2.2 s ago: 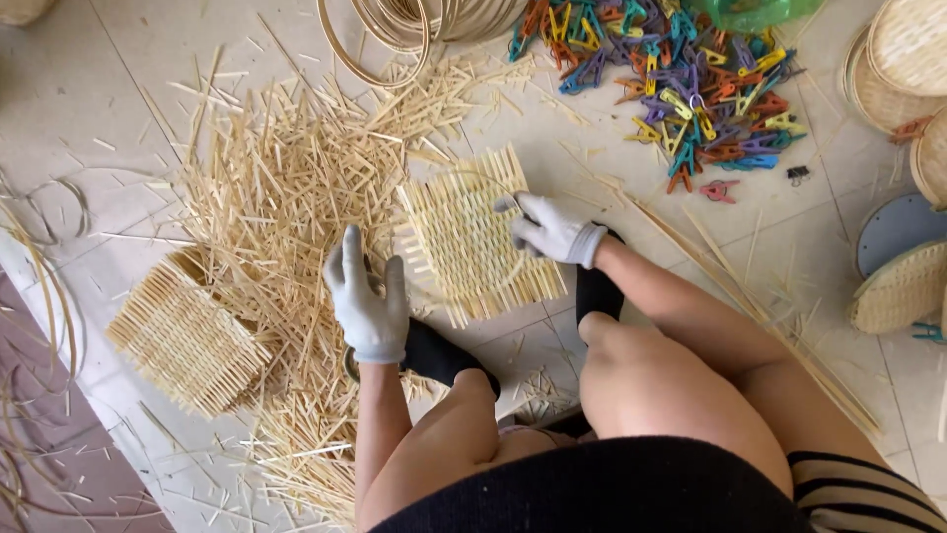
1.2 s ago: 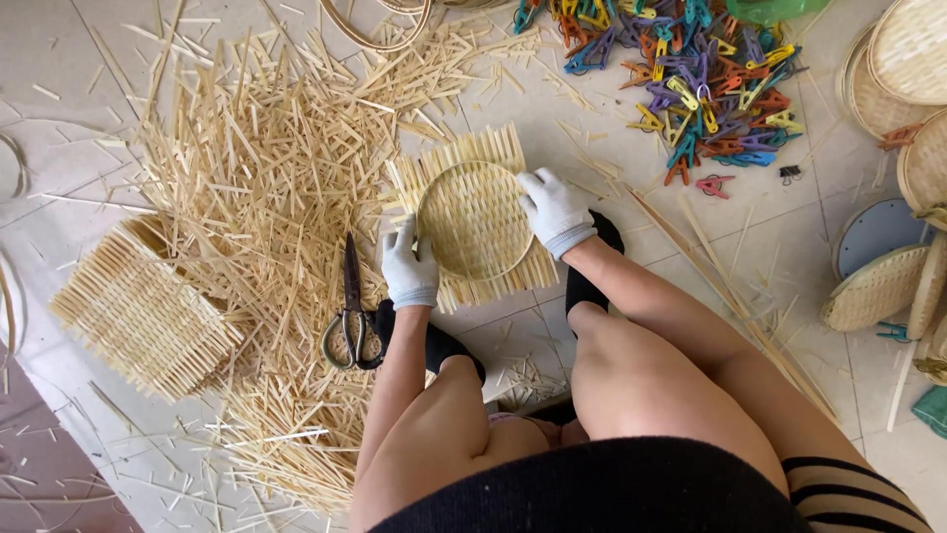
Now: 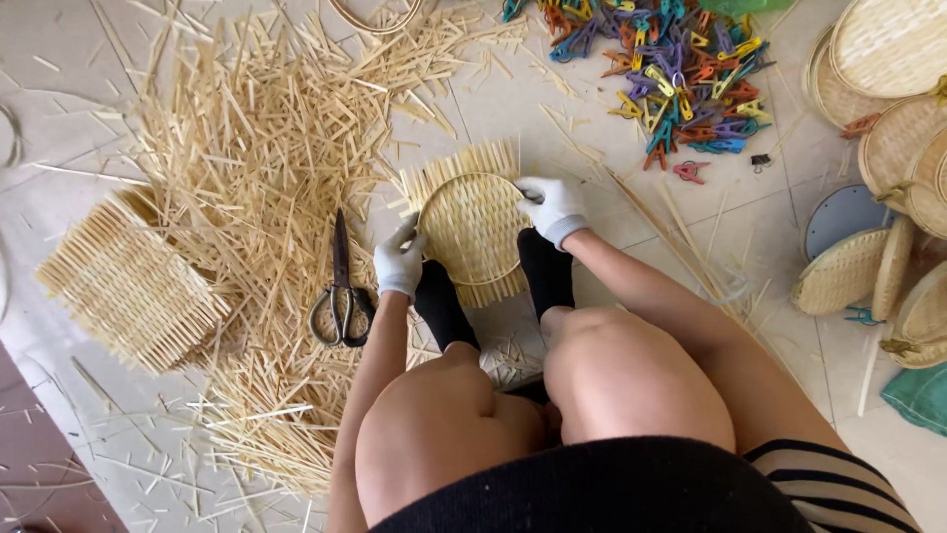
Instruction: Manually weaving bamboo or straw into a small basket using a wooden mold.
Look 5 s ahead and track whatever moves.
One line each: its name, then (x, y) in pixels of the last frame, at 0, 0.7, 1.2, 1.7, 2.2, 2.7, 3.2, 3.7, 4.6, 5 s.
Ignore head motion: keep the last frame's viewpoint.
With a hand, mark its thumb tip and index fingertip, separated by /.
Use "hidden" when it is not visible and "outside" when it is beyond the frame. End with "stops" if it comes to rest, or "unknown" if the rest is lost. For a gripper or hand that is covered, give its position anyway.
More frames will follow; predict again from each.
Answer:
woven bamboo mat: (469, 225) (469, 225) (469, 225) (482, 241) (482, 242) (481, 232) (479, 242) (481, 243) (486, 249) (487, 238)
thin bamboo hoop: (475, 228) (473, 238) (475, 238) (482, 241) (482, 240) (481, 233) (479, 239) (481, 239) (486, 246) (490, 235)
left hand: (423, 236)/(415, 213) (422, 240)/(416, 222) (423, 234)/(417, 226) (455, 202)/(467, 185) (458, 198)/(469, 186) (453, 191)/(457, 180) (430, 223)/(432, 200) (433, 214)/(433, 205) (498, 288)/(509, 300) (475, 273)/(477, 284)
right hand: (518, 202)/(516, 181) (519, 217)/(516, 204) (518, 219)/(515, 204) (497, 196)/(488, 185) (479, 189)/(481, 179) (468, 175)/(482, 184) (451, 189)/(440, 166) (439, 192)/(450, 191) (408, 246)/(437, 240) (436, 181)/(467, 203)

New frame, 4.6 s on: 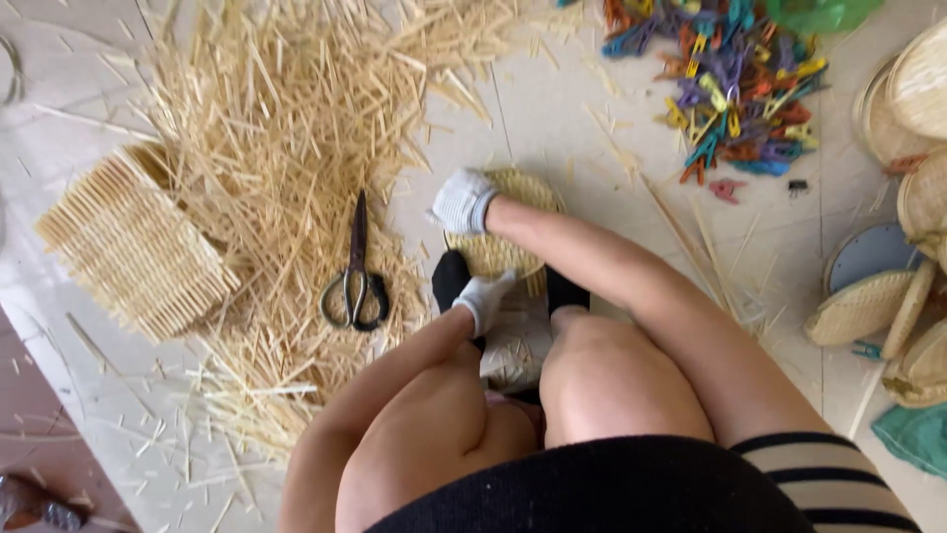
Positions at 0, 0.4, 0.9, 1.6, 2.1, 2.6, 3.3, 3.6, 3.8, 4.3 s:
thin bamboo hoop: (506, 227) (512, 216) (510, 240) (510, 240) (512, 245) (516, 244) (505, 243) stops
left hand: (513, 271)/(522, 284) (491, 253)/(491, 264) (477, 194)/(478, 196) (479, 195)/(485, 180) (487, 194)/(482, 183) (492, 193)/(488, 191) (468, 203)/(466, 198) (467, 201)/(465, 199) (467, 206)/(460, 199) (471, 222)/(468, 199)
right hand: (426, 219)/(456, 215) (463, 152)/(491, 179) (560, 206)/(571, 198) (517, 182)/(503, 176) (491, 176)/(502, 184) (498, 182)/(505, 191) (475, 187)/(477, 185) (470, 185)/(479, 190) (473, 185)/(482, 189) (533, 174)/(539, 202)

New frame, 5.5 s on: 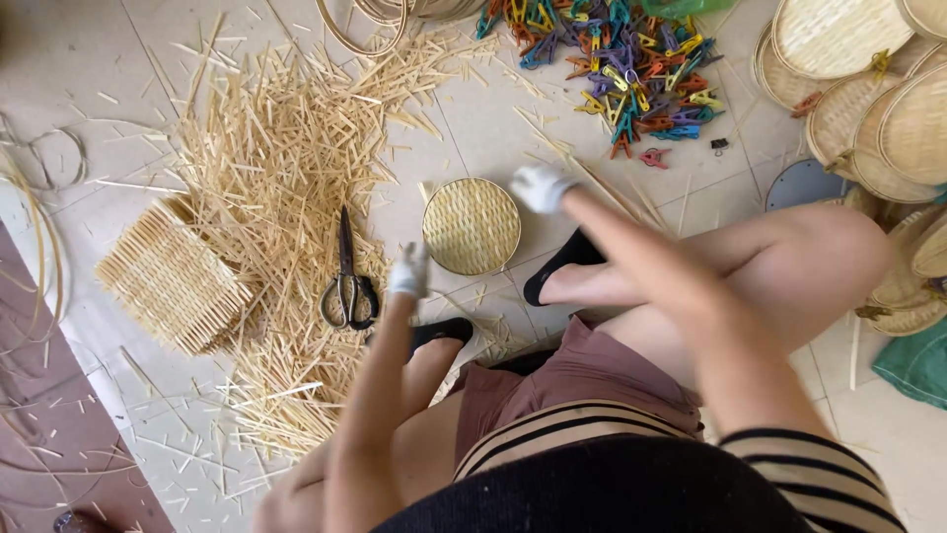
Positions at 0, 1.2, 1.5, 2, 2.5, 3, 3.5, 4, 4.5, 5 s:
woven bamboo mat: (471, 227) (462, 229) (459, 247) (458, 243) (450, 242) (504, 198) (492, 179) (484, 181) (491, 202) (475, 164)
thin bamboo hoop: (471, 227) (461, 225) (458, 242) (452, 244) (444, 243) hidden hidden hidden hidden hidden
round wooden mold with block handle: hidden (473, 253) (470, 255) (474, 252) (466, 251) (502, 197) (489, 181) (482, 182) (489, 203) (473, 164)
left hand: (426, 247)/(415, 246) (414, 235)/(419, 223) (410, 252)/(429, 261) (447, 263)/(443, 232) (448, 262)/(430, 232) (365, 363)/(342, 327) (425, 320)/(403, 278) (423, 326)/(397, 283) (342, 394)/(325, 336) (375, 284)/(370, 283)
right hand: (515, 180)/(519, 176) (500, 191)/(489, 182) (481, 252)/(484, 214) (472, 235)/(457, 220) (465, 228)/(447, 218) (482, 221)/(495, 174) (472, 205)/(468, 150) (462, 198)/(461, 142) (462, 228)/(468, 171) (526, 286)/(525, 267)

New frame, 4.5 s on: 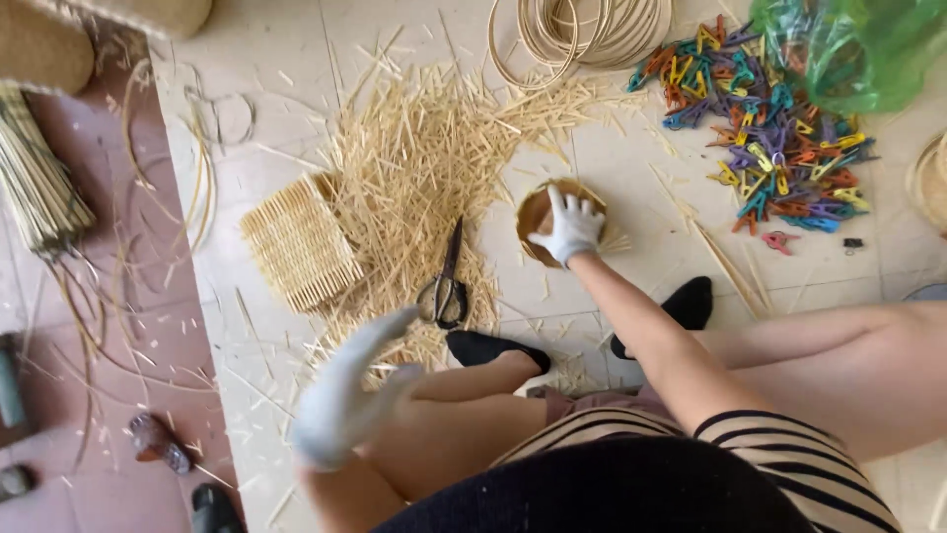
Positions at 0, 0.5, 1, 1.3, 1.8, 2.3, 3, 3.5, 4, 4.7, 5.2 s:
woven bamboo mat: (562, 222) (556, 182) (556, 182) (543, 195) (560, 228) (587, 235) (590, 233) (579, 231) (583, 233) (592, 229) (594, 227)
thin bamboo hoop: hidden hidden hidden hidden (575, 242) (602, 248) (597, 242) (588, 241) (589, 242) (600, 237) (603, 235)
round wooden mold with block handle: (559, 222) (554, 181) (554, 181) (541, 194) (564, 216) (581, 225) (576, 233) (570, 222) (571, 228) (580, 228) (583, 224)
large black scissors: (447, 277) (424, 245) (461, 279) (429, 301) (293, 395) (548, 284) (549, 292) (548, 283) (551, 286) (550, 296) (551, 297)
left hand: (408, 365)/(405, 309) (434, 271)/(430, 269) (402, 356)/(404, 361) (334, 414)/(346, 421) (285, 372)/(309, 383) (540, 298)/(521, 294) (538, 317)/(531, 305) (546, 295)/(533, 298) (548, 304)/(539, 292) (545, 309)/(537, 313) (550, 311)/(542, 311)
right hand: (533, 240)/(553, 188) (581, 312)/(584, 293) (616, 266)/(595, 238) (595, 234)/(585, 226) (598, 244)/(601, 217) (613, 247)/(603, 225) (598, 260)/(600, 206) (591, 251)/(588, 202) (591, 225)/(596, 197) (604, 251)/(605, 196) (602, 252)/(599, 189)

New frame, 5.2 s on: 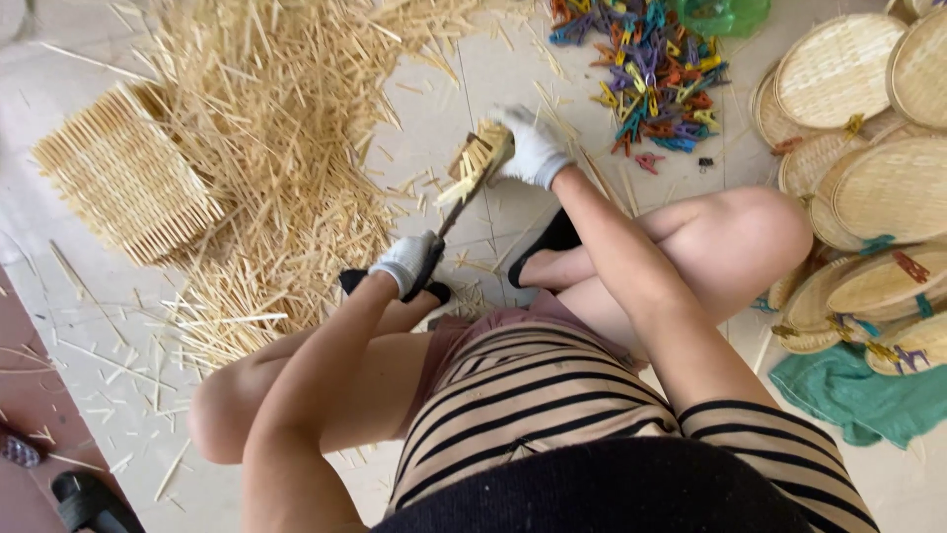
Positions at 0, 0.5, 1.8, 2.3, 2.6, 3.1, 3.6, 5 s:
large black scissors: (441, 232) (451, 218) (457, 222) (451, 229) (448, 220) (441, 228) (444, 228) (440, 212)
left hand: (441, 247)/(432, 248) (448, 246)/(434, 240) (455, 239)/(438, 232) (448, 241)/(438, 248) (436, 222)/(442, 239) (440, 242)/(427, 242) (440, 238)/(424, 242) (438, 227)/(423, 219)
right hand: (491, 182)/(486, 111) (498, 175)/(496, 100) (492, 196)/(490, 136) (498, 183)/(496, 122) (492, 164)/(490, 122) (487, 176)/(493, 97) (485, 187)/(486, 135) (501, 163)/(505, 127)

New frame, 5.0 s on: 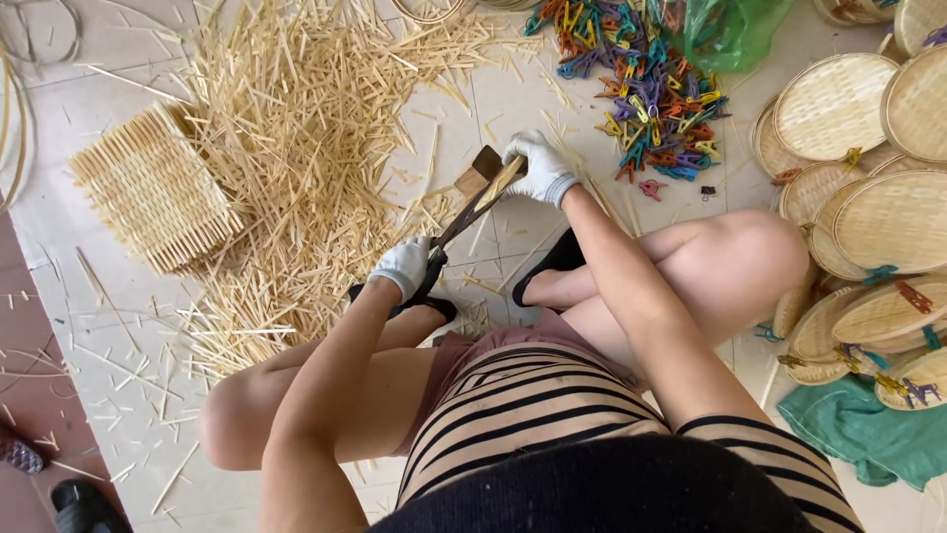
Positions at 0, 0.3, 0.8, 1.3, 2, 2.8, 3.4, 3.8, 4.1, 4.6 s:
round wooden mold with block handle: (485, 175) (482, 177) (479, 181) (475, 179) (483, 146) (479, 155) (479, 155) (479, 155) (448, 147) (436, 151)
large black scissors: (442, 240) (444, 244) (452, 243) (446, 238) (405, 276) (335, 210) (294, 206) stops
left hand: (439, 256)/(426, 248) (443, 255)/(431, 256) (450, 255)/(439, 257) (447, 250)/(435, 255) (402, 289)/(386, 282) (348, 243)/(344, 231) (160, 183)/(148, 171) (369, 166)/(375, 159) (405, 131)/(401, 128) (410, 109)/(410, 124)
right hand: (503, 195)/(507, 162) (494, 201)/(501, 167) (494, 202)/(497, 161) (487, 204)/(496, 161) (502, 192)/(508, 158) (493, 196)/(504, 154) (512, 156)/(527, 99) (459, 99)/(457, 83) (444, 98)/(458, 91) (442, 106)/(453, 110)

